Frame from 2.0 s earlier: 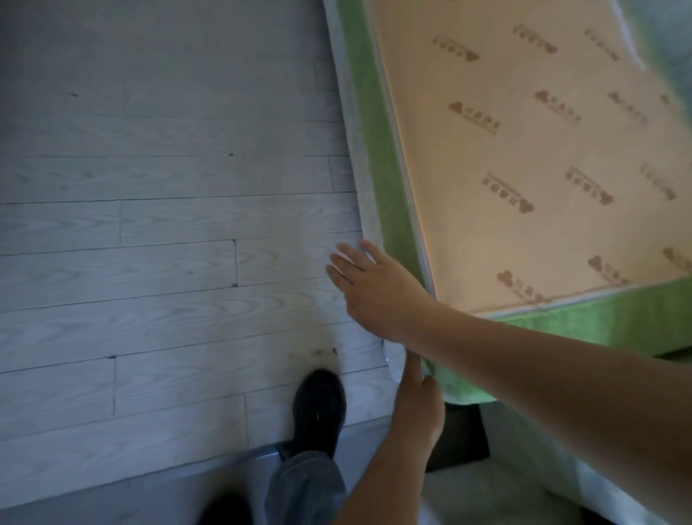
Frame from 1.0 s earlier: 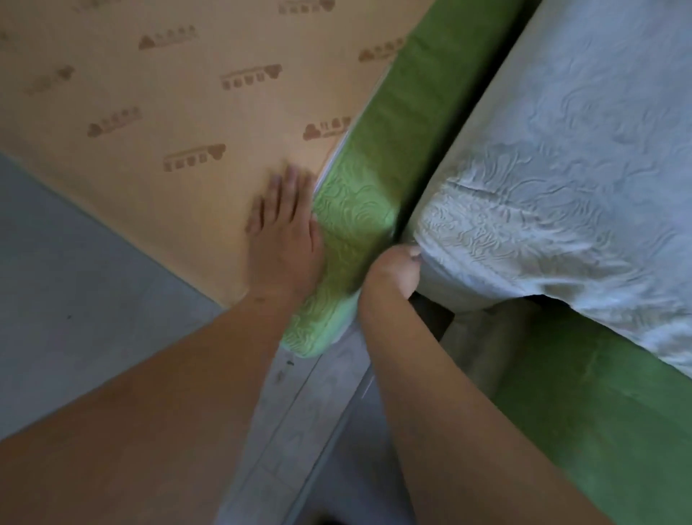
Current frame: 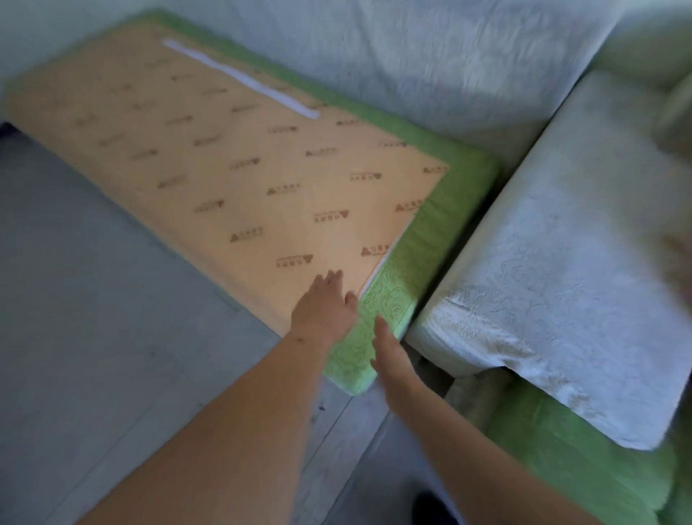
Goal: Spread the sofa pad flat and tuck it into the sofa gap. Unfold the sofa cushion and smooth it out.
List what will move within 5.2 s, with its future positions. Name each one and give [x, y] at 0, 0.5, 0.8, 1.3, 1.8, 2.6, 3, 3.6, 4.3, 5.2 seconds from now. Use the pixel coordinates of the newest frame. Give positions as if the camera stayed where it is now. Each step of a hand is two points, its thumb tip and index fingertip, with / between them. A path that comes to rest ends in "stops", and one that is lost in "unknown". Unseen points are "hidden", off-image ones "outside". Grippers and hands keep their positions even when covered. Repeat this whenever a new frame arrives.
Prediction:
green tufted sofa seat cushion with tan underside: [232, 168] [232, 168] [232, 168] [232, 168] [232, 168] [232, 168] [232, 168] [248, 163] [185, 116] [117, 99]

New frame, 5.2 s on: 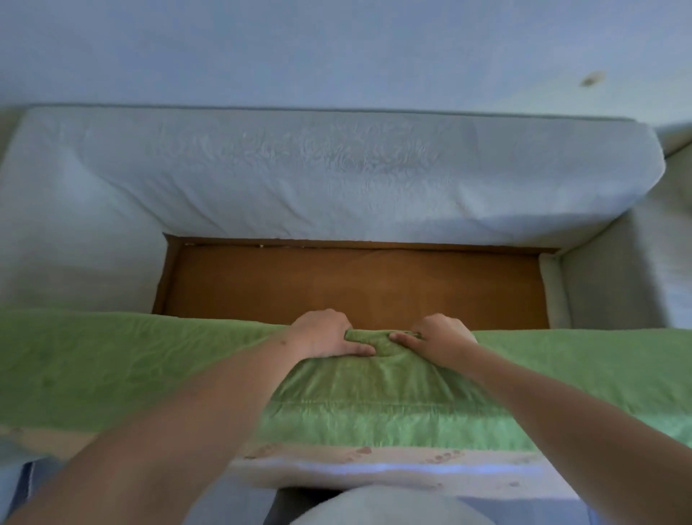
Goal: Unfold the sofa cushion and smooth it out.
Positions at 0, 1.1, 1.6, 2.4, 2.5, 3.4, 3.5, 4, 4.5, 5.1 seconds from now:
green tufted sofa seat cushion with tan underside: [362, 401] [363, 277] [367, 293] [359, 368] [361, 352] [361, 352] [361, 352] [361, 352] [361, 352] [217, 309]
left hand: [378, 352]/[334, 348] [356, 199]/[335, 214] [371, 266]/[355, 233] [367, 485]/[365, 421] [363, 481]/[353, 427] [263, 436]/[246, 402] [225, 435]/[210, 403] [90, 412]/[82, 386] [143, 314]/[140, 300] [182, 238]/[176, 252]
right hand: [389, 333]/[424, 351] [400, 191]/[420, 203] [393, 261]/[396, 230] [388, 488]/[386, 419] [393, 479]/[394, 422] [291, 430]/[300, 388] [253, 429]/[262, 387] [126, 394]/[143, 359] [155, 301]/[169, 281] [202, 240]/[211, 250]

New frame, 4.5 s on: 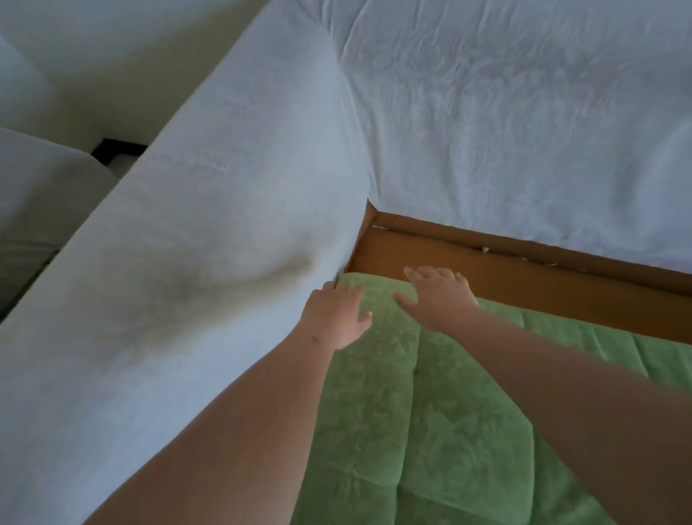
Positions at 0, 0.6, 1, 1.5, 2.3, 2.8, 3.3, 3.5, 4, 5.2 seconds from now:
green tufted sofa seat cushion with tan underside: [487, 433] [472, 333] [472, 281] [497, 287] [619, 412] [619, 412] [619, 412] [619, 412] [619, 412] outside
left hand: [369, 308]/[358, 283] [423, 203]/[406, 223] [419, 207]/[414, 214] [422, 208]/[415, 213] unknown
right hand: [394, 292]/[408, 263] [449, 214]/[454, 233] [451, 217]/[451, 236] [449, 223]/[452, 230] unknown

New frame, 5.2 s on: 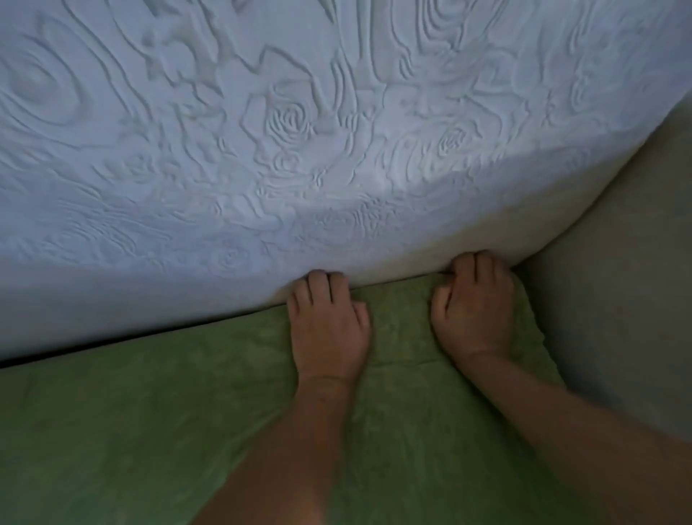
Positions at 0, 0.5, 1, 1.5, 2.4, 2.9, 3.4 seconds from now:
green tufted sofa seat cushion with tan underside: [270, 422] [261, 463] [233, 417] [233, 417] outside outside outside
left hand: [344, 304]/[332, 296] [345, 304]/[333, 293] outside outside outside outside outside
right hand: [450, 286]/[458, 278] [452, 290]/[459, 282] [325, 481]/[362, 411] outside outside outside outside

